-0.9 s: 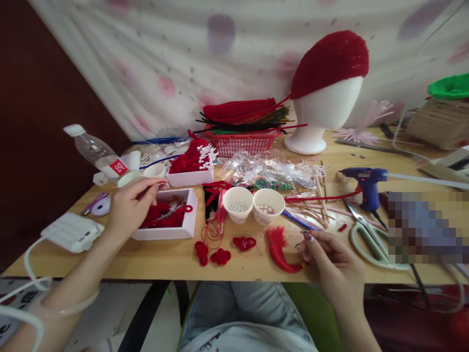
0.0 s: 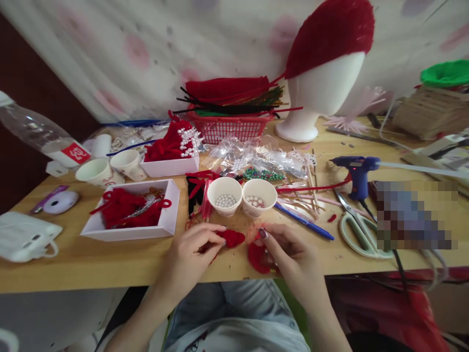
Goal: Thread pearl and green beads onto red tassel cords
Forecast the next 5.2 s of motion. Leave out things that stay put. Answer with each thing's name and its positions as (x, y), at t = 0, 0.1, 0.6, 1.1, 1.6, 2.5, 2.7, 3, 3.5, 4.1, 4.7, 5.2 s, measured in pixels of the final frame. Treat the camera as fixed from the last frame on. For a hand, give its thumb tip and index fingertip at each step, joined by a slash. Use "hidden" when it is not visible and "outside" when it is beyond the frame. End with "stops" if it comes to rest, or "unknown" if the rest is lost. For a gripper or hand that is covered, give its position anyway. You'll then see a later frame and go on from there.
red tassel with pearl and green beads: (256, 259) (256, 256) (254, 258) (253, 260) (252, 260) (253, 258) (252, 257) (252, 253) (255, 253) (263, 259) (285, 250) (280, 242)
red velvet knot ornament: (232, 238) (234, 239) (233, 244) (236, 246) (237, 243) (239, 249) (240, 250) (240, 251) (238, 241) (233, 236) (229, 232) (229, 232)
left hand: (217, 237)/(225, 247) (215, 237)/(222, 245) (224, 246)/(227, 225) (236, 243)/(242, 236) (230, 237)/(238, 230) (230, 244)/(239, 235) (234, 246)/(240, 236) (236, 243)/(241, 235) (233, 242)/(238, 235) (248, 251)/(259, 236) (293, 244)/(298, 239) (274, 253)/(280, 243)
right hand: (261, 231)/(257, 235) (259, 231)/(253, 234) (261, 239)/(255, 243) (261, 236)/(256, 239) (265, 235)/(258, 239) (261, 254)/(250, 249) (263, 255)/(254, 254) (273, 244)/(268, 242) (281, 230)/(279, 233) (290, 229)/(285, 229) (334, 214)/(334, 221) (317, 183)/(316, 190)

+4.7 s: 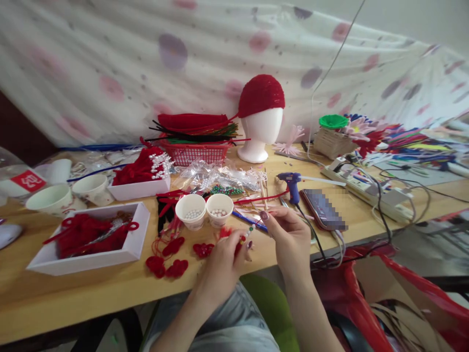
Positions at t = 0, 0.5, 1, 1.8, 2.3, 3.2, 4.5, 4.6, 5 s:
red tassel with pearl and green beads: (238, 245) (236, 242) (215, 245) (212, 248) (208, 252) stops
red tassel in clear sleeve: (180, 207) (180, 207) (180, 207) (180, 207) (180, 207) (157, 213) (168, 139) (179, 129) (268, 198)
left hand: (247, 242)/(251, 238) (234, 253)/(240, 245) (195, 252)/(207, 243) (207, 257)/(211, 239) (148, 261)/(157, 260) (122, 252)/(137, 254) (135, 212)/(141, 212) (148, 205)/(150, 202) (166, 195)/(160, 188)
right hand: (261, 211)/(265, 217) (255, 193)/(258, 198) (248, 219)/(250, 223) (259, 210)/(259, 217) unknown

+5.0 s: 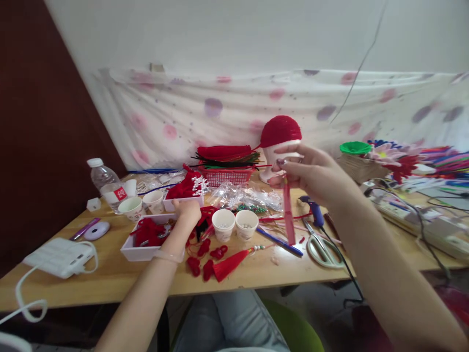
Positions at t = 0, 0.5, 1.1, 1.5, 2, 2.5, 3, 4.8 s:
red tassel in clear sleeve: (289, 215) (274, 228) (270, 247) (263, 254) (254, 264) hidden hidden (282, 268)
left hand: (202, 210)/(198, 204) (173, 206)/(173, 207) (247, 219)/(247, 228) (249, 223)/(251, 230) (254, 236)/(252, 246) (246, 252)/(253, 251) (243, 249)/(248, 254) (259, 216)/(257, 218)
right hand: (276, 164)/(275, 152) (269, 183)/(269, 174) (266, 224)/(260, 220) (253, 241)/(252, 231) (255, 258)/(247, 256) (252, 251)/(254, 270) (254, 251)/(248, 260) (276, 241)/(270, 250)

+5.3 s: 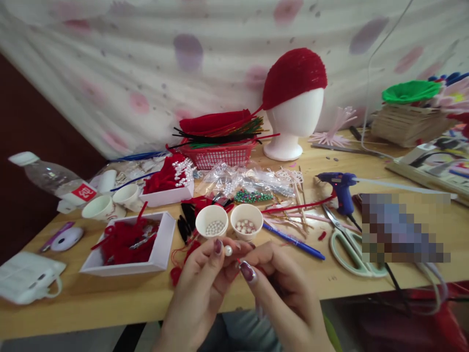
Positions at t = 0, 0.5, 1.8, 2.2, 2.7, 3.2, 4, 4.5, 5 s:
red tassel in clear sleeve: (259, 308) hidden (230, 309) (227, 309) (229, 308) (240, 310) hidden hidden hidden
large white pearl bead: (228, 250) (209, 267) (215, 267) (215, 270) hidden hidden hidden hidden (213, 270)
left hand: (228, 243)/(235, 251) (205, 261)/(209, 254) (216, 261)/(216, 257) (214, 264)/(215, 261) (208, 252)/(223, 266) (218, 259)/(224, 273) (220, 253)/(217, 282) (216, 255)/(216, 232) (214, 271)/(211, 262)
right hand: (245, 262)/(241, 281) (223, 286)/(219, 301) (224, 273)/(226, 291) (221, 273)/(223, 291) (223, 271)/(225, 286) (231, 269)/(226, 282) (238, 274)/(228, 277) (235, 273)/(227, 277) (231, 285)/(221, 291)

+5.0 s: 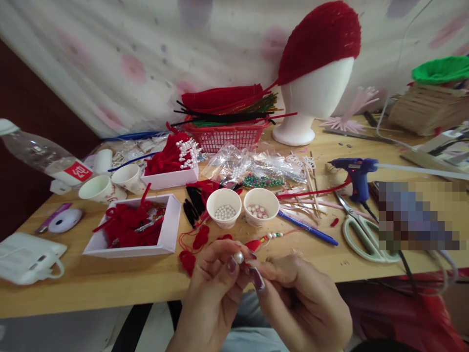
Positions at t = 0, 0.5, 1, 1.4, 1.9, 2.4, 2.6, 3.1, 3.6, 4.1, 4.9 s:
red tassel in clear sleeve: hidden hidden hidden hidden (260, 295) (266, 296) (272, 298) hidden hidden hidden hidden
left hand: (244, 258)/(233, 248) (240, 250)/(239, 245) (243, 254)/(240, 248) (234, 251)/(230, 249) (248, 247)/(247, 258) (250, 249)/(259, 259) (260, 250)/(260, 262) (263, 261)/(275, 271) (254, 253)/(260, 264) (227, 232)/(231, 237) (323, 284)/(329, 275)
right hand: (257, 272)/(249, 279) (260, 267)/(253, 274) (258, 264)/(250, 270) (255, 265)/(243, 266) (251, 261)/(245, 273) (257, 258)/(252, 273) (263, 265)/(265, 281) (274, 276)/(276, 287) (283, 268)/(269, 285) (279, 269)/(267, 289) (332, 257)/(325, 268)

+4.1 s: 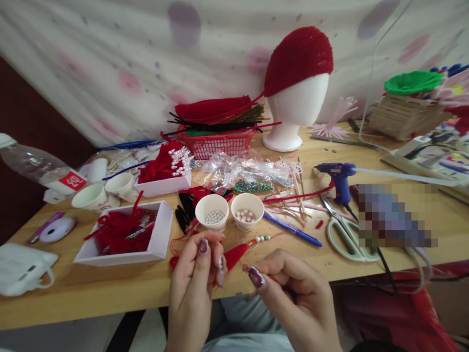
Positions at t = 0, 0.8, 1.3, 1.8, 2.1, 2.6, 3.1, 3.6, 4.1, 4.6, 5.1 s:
blue hot glue gun: (339, 176) (339, 176) (339, 176) (346, 169) (351, 165) (344, 241) (308, 263) (307, 265) (308, 266) stops
left hand: (210, 234)/(215, 240) (297, 281)/(307, 274) (271, 263)/(266, 280) (253, 275)/(253, 271) (253, 274)/(252, 258) (258, 265)/(255, 260) (255, 267)/(260, 272) stops
right hand: (252, 267)/(246, 288) (301, 255)/(298, 266) (297, 253)/(295, 258) unknown

